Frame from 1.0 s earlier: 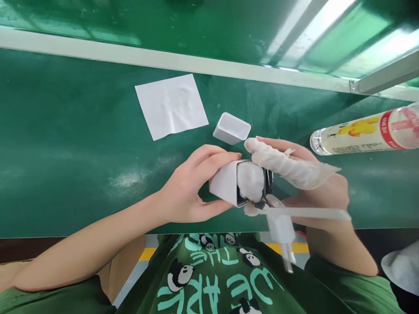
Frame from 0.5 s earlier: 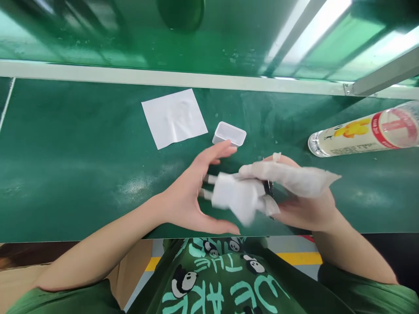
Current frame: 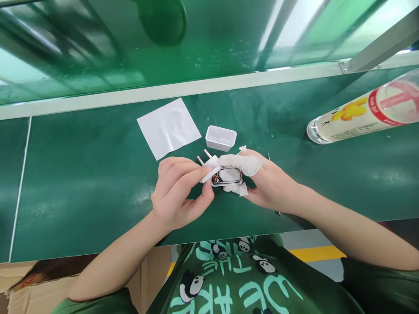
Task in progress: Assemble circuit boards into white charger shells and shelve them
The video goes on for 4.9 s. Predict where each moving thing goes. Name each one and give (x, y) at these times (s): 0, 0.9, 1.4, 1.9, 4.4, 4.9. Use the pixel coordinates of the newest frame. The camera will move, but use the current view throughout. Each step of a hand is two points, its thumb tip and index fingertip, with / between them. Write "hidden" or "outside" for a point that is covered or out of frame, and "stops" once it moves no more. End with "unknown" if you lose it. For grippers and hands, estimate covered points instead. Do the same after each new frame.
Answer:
white charger shell: (227, 177) (202, 180) (200, 182) (209, 182) (71, 48) (71, 48)
circuit board with white plug cap: (215, 170) (204, 174) (200, 176) (207, 172) hidden hidden
white charger shell: (221, 139) (221, 139) (221, 139) (221, 139) (205, 145) (222, 150)
left hand: (206, 178)/(214, 177) (222, 198)/(209, 163) (169, 188)/(177, 160) (172, 192)/(180, 163) (230, 177)/(228, 149) (230, 178)/(222, 157)
right hand: (233, 183)/(220, 164) (240, 183)/(221, 185) (237, 183)/(213, 179) (234, 183)/(214, 183) unknown

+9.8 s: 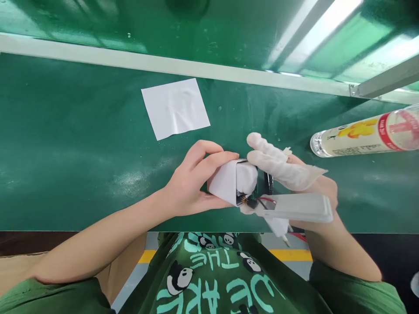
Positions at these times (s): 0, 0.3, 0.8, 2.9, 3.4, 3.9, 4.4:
white charger shell: (225, 182) (232, 181) (235, 167) (219, 158) (221, 156) (231, 158) (247, 161)
circuit board with white plug cap: (265, 197) (246, 204) (225, 159) (228, 146) (225, 142) (234, 137) (249, 129)
left hand: (243, 200)/(244, 160) (237, 211)/(242, 139) (223, 165)/(236, 148) (205, 171)/(215, 150) (199, 170)/(213, 148) (205, 176)/(218, 155) (243, 201)/(251, 149)
right hand: (248, 201)/(252, 155) (254, 192)/(246, 161) (237, 173)/(235, 149) (240, 170)/(222, 157) (237, 171)/(223, 157) unknown

